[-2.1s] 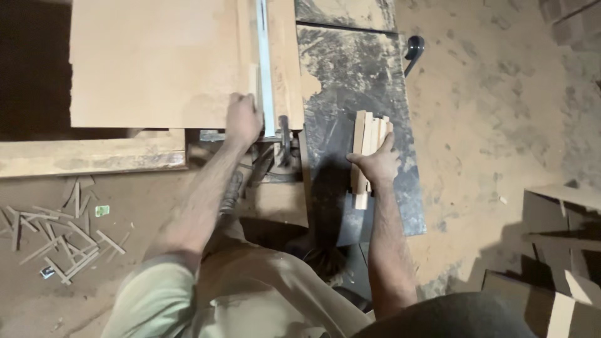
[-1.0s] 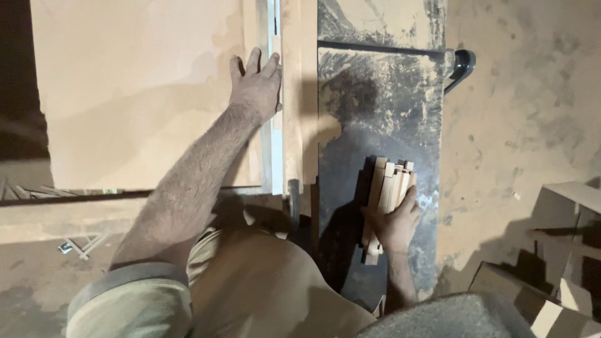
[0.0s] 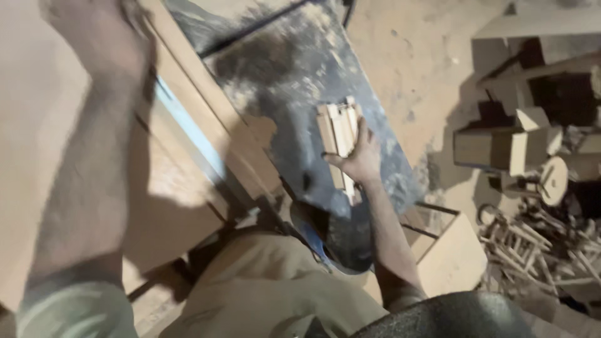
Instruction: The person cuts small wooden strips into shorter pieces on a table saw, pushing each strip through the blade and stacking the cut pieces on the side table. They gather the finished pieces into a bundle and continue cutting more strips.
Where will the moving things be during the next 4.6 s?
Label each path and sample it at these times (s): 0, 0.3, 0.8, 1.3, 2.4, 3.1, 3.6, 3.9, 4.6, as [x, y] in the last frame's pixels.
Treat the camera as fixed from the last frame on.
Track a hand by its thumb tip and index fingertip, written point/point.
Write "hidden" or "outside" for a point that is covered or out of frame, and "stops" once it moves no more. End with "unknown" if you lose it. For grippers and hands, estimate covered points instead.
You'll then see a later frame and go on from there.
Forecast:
bundle of wooden strips: [341, 141] [337, 135] [340, 128] [333, 125] [341, 131] [346, 144] [339, 146] [338, 147] [328, 144]
pale wooden strip: hidden hidden hidden [312, 154] [180, 121] [121, 55] hidden hidden hidden
right hand: [328, 159]/[366, 118] [325, 156]/[362, 110] [332, 152]/[364, 100] [324, 150]/[359, 100] [330, 157]/[362, 113] [333, 167]/[368, 127] [328, 170]/[363, 132] [323, 171]/[360, 135] [317, 166]/[352, 123]

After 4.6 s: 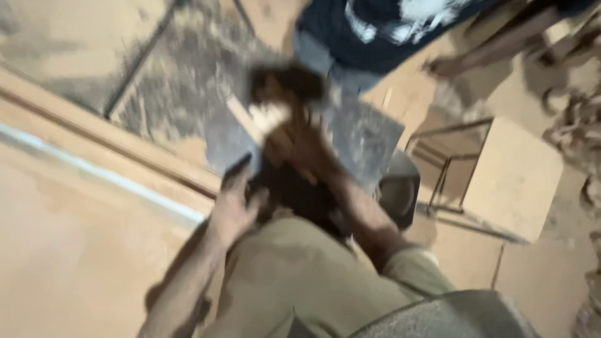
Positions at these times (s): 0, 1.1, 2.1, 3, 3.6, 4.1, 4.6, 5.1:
bundle of wooden strips: [280, 130] [281, 122] [291, 107] [303, 113] [312, 118] [305, 126] [292, 106] [288, 95]
pale wooden strip: [249, 124] [250, 125] [173, 234] [160, 185] [83, 148] hidden hidden hidden
pale wooden strip: hidden hidden hidden hidden hidden hidden [281, 141] [168, 202]
left hand: [263, 195]/[248, 165] [269, 146]/[254, 125] [193, 238]/[175, 237] [199, 199]/[155, 178] [119, 166]/[78, 142] unknown
right hand: [281, 156]/[293, 98] [288, 159]/[294, 106] [293, 137]/[290, 95] [307, 144]/[308, 88] [316, 153]/[322, 99] [312, 156]/[318, 104] [291, 129]/[301, 80] [291, 120]/[294, 66]

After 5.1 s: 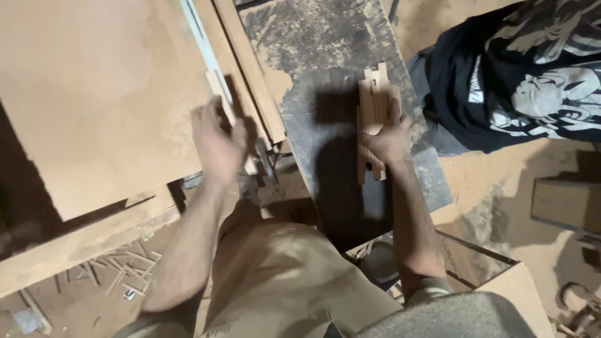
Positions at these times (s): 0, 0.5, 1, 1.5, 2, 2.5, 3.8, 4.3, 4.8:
bundle of wooden strips: [376, 116] [379, 117] [387, 128] [388, 140] [381, 137] [380, 131] [386, 138] [383, 139] [391, 133]
pale wooden strip: [230, 121] [236, 117] [222, 76] [198, 31] hidden hidden hidden hidden hidden
pale wooden strip: hidden hidden hidden [361, 167] [361, 167] [347, 148] [208, 62] hidden hidden
left hand: [243, 126]/[228, 104] [241, 129]/[231, 101] [236, 109]/[217, 66] [209, 57]/[193, 17] [228, 24]/[223, 8] [341, 170]/[344, 152] [223, 94]/[207, 56] [185, 11]/outside [326, 122]/[327, 116]
right hand: [362, 136]/[399, 98] [366, 139]/[403, 99] [371, 149]/[408, 112] [371, 163]/[410, 126] [365, 164]/[407, 130] [364, 152]/[406, 115] [369, 166]/[407, 125] [366, 165]/[406, 125] [376, 157]/[422, 121]

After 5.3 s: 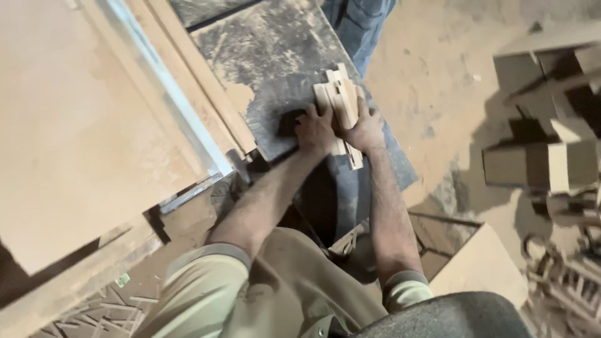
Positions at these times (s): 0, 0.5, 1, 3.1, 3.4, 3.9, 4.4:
bundle of wooden strips: [342, 111] [329, 110] [319, 112] [332, 130] [325, 124] [321, 110] [324, 101]
pale wooden strip: [326, 115] [312, 117] [283, 120] hidden hidden hidden hidden
left hand: [331, 125]/[329, 114] [319, 130]/[318, 121] [277, 147]/[276, 135] outside [294, 123]/[296, 108] [307, 133]/[305, 123] [309, 123]/[310, 111]
right hand: [331, 129]/[360, 88] [323, 134]/[347, 87] [322, 137]/[333, 91] [332, 159]/[351, 120] [324, 150]/[344, 112] [317, 137]/[342, 95] [323, 130]/[345, 84]

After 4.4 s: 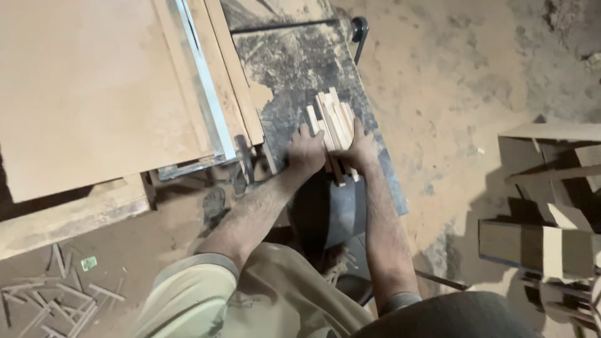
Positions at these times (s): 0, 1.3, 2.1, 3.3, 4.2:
bundle of wooden strips: [336, 128] [324, 128] [335, 144] [350, 143] [334, 129]
pale wooden strip: [318, 139] [220, 118] [218, 84] hidden hidden
pale wooden strip: hidden hidden hidden [321, 162] [226, 122]
left hand: [318, 143]/[321, 133] [229, 136]/[224, 123] [218, 93]/[210, 68] [326, 155]/[323, 138] [228, 131]/[226, 118]
right hand: [329, 154]/[358, 118] [330, 148]/[343, 122] [334, 172]/[352, 137] [339, 157]/[377, 142] [330, 150]/[354, 123]

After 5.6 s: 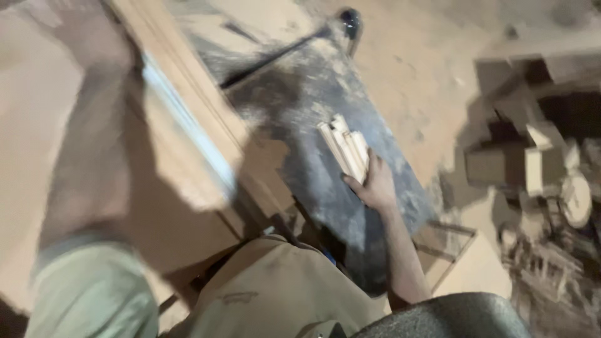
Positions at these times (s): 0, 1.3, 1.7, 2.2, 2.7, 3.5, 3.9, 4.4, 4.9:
bundle of wooden strips: [347, 154] [331, 142] [328, 141] [332, 153] [336, 165] [337, 146] [343, 138] [337, 135] [338, 133]
pale wooden strip: hidden [315, 163] [233, 166] [223, 156] [188, 117] hidden hidden hidden hidden
reddish wooden strip: hidden hidden hidden hidden hidden [337, 181] [336, 172] [324, 160] [224, 177]
left hand: [135, 20]/outside [316, 180]/[313, 164] [238, 177]/[232, 168] [225, 174]/[213, 147] [193, 126]/[173, 98] [288, 125]/[287, 108] [345, 184]/[337, 165] [333, 173]/[331, 162] [244, 186]/[232, 180]
right hand: [345, 179]/[372, 148] [335, 161]/[346, 126] [332, 162]/[342, 129] [336, 176]/[345, 144] [338, 186]/[350, 155] [338, 166]/[364, 137] [335, 159]/[366, 124] [333, 155]/[355, 120] [334, 156]/[357, 123]

